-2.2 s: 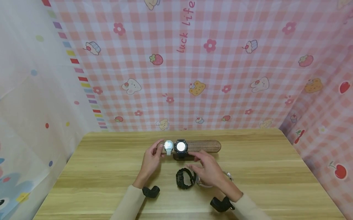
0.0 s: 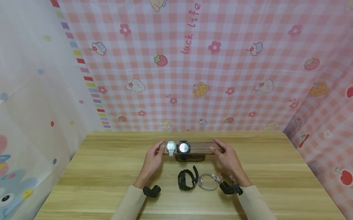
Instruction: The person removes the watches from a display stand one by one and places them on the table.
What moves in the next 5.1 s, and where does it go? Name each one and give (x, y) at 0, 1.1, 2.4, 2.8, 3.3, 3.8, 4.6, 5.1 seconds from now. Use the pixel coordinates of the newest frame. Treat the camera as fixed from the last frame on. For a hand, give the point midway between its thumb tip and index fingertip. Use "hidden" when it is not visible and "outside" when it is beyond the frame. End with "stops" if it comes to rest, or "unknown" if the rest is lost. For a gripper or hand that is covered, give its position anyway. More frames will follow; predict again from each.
light mint-green watch: (171, 147) (172, 147) (159, 149) (158, 154) (163, 166) (169, 175) (172, 180) (172, 180)
left hand: (165, 140) (174, 144) (162, 146) (161, 151) (166, 163) (172, 171) (176, 177) (177, 177)

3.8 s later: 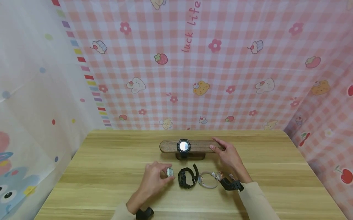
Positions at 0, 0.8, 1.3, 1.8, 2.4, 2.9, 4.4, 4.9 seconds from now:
light mint-green watch: (169, 173) (172, 178) (173, 178) (172, 177) (166, 180) stops
black round-faced watch: (184, 147) (184, 147) (184, 147) (184, 147) (184, 147) (184, 147) (181, 147) (176, 146)
left hand: (172, 170) (176, 175) (177, 176) (175, 174) (174, 153) (182, 145) (182, 145) (178, 145)

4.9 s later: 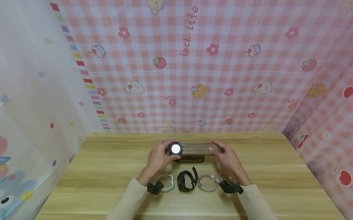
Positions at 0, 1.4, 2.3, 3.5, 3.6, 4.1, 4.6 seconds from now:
black round-faced watch: (175, 149) (162, 150) (152, 152) (142, 169) (142, 169) (144, 176) (145, 177)
left hand: (177, 147) (164, 148) (154, 151) (146, 165) (146, 166) (148, 172) (149, 173)

